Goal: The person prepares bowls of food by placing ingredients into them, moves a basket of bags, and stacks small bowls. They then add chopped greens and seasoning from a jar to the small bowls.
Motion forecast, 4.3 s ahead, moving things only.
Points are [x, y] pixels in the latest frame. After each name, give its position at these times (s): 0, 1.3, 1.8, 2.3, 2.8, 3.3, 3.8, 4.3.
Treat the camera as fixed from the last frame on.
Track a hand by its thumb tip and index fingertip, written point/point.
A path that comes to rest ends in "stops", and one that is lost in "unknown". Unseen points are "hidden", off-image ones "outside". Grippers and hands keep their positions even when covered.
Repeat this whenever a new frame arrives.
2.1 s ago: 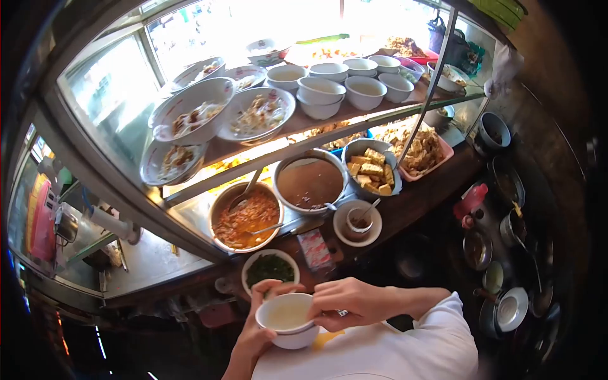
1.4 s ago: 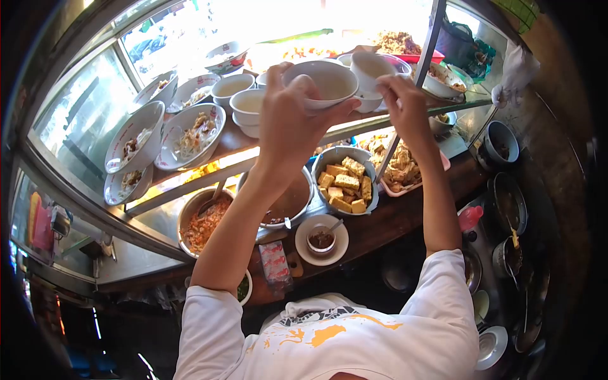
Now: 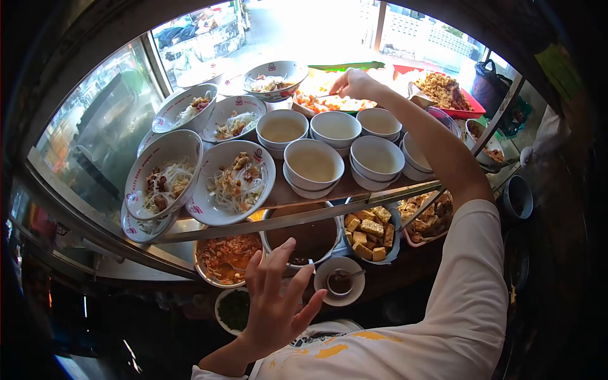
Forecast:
metal serving spoon: [321, 96] [346, 95] [328, 101] [303, 111] [328, 104] [346, 99] [364, 96] hidden
left hand: [323, 294]/[313, 269] [295, 315]/[290, 297] [291, 313]/[286, 296] [295, 313]/[292, 295] [294, 319]/[293, 303] [295, 323]/[294, 307] [305, 325]/[305, 309] [306, 325]/[305, 311]
right hand: [343, 93]/[331, 91] [370, 91]/[361, 89] [357, 98]/[346, 97] [338, 96]/[325, 93] [345, 83]/[334, 82] [356, 99]/[345, 97] [385, 95]/[374, 94] [370, 99]/[359, 96]

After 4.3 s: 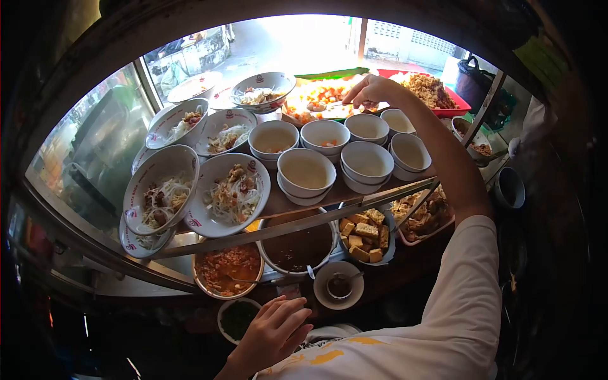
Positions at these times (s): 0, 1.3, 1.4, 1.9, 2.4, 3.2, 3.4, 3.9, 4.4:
metal serving spoon: hidden [340, 110] [336, 107] [382, 97] [368, 98] [333, 101] [330, 109] [331, 95] [326, 107]
right hand: [357, 105]/[346, 103] [356, 106]/[345, 105] [359, 103]/[349, 101] [409, 98]/[399, 95] [396, 92]/[389, 92] [362, 97]/[351, 96] [368, 101]/[354, 100] [356, 88]/[346, 88] [344, 105]/[334, 105]

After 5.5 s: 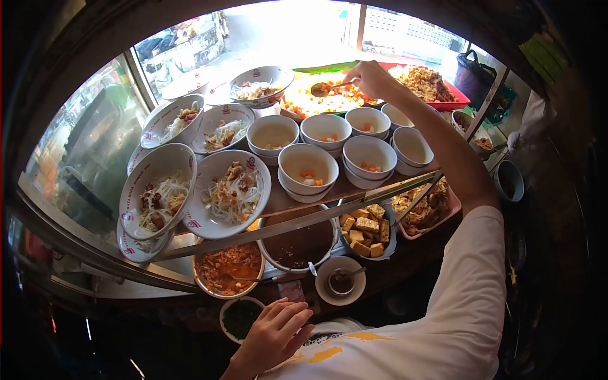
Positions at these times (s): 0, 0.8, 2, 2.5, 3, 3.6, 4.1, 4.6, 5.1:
white bowl of chopped greens: [242, 319] [242, 319] [242, 319] [242, 319] [246, 321] [246, 325] [250, 324] [257, 328] [273, 329]
left hand: [312, 329]/[311, 315] [311, 329]/[310, 316] [299, 339]/[297, 327] [214, 330]/[211, 333] [238, 334]/[231, 320] [241, 337]/[233, 323] [244, 338]/[235, 324] [247, 342]/[238, 324] [259, 345]/[238, 304]
right hand: [357, 81]/[345, 81] [356, 95]/[346, 93] [368, 84]/[371, 79] [287, 329]/[277, 327] [253, 330]/[231, 313] [252, 328]/[239, 313] [257, 317]/[241, 307] [255, 325]/[244, 320] [280, 326]/[274, 318]

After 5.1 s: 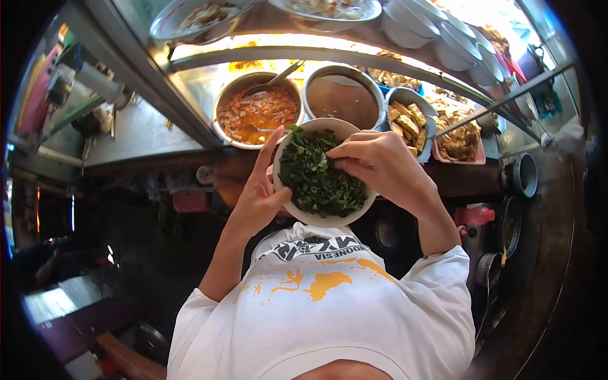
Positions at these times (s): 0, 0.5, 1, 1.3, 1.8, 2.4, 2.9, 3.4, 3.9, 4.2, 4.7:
white bowl of chopped greens: [325, 173] [399, 158] [429, 104] [426, 98] [438, 100] [448, 109] [464, 117] [470, 121] [477, 121] stops
left hand: [298, 193]/[285, 131] [356, 169]/[370, 97] [389, 110]/[399, 48] [390, 104]/[397, 48] [415, 98]/[405, 50] [427, 107]/[418, 58] [443, 114]/[439, 64] [451, 117]/[451, 73] [461, 115]/[459, 72] [459, 113]/[459, 71] [450, 110]/[455, 69]
right hand: [343, 164]/[337, 151] [447, 121]/[439, 108] [442, 9]/[432, 1] [435, 11]/[427, 3] [474, 30]/[467, 22] [476, 79]/[470, 69] [511, 75]/[506, 68] [496, 66]/[491, 56] [493, 110]/[488, 99] [502, 101]/[494, 91] [503, 40]/[498, 35]

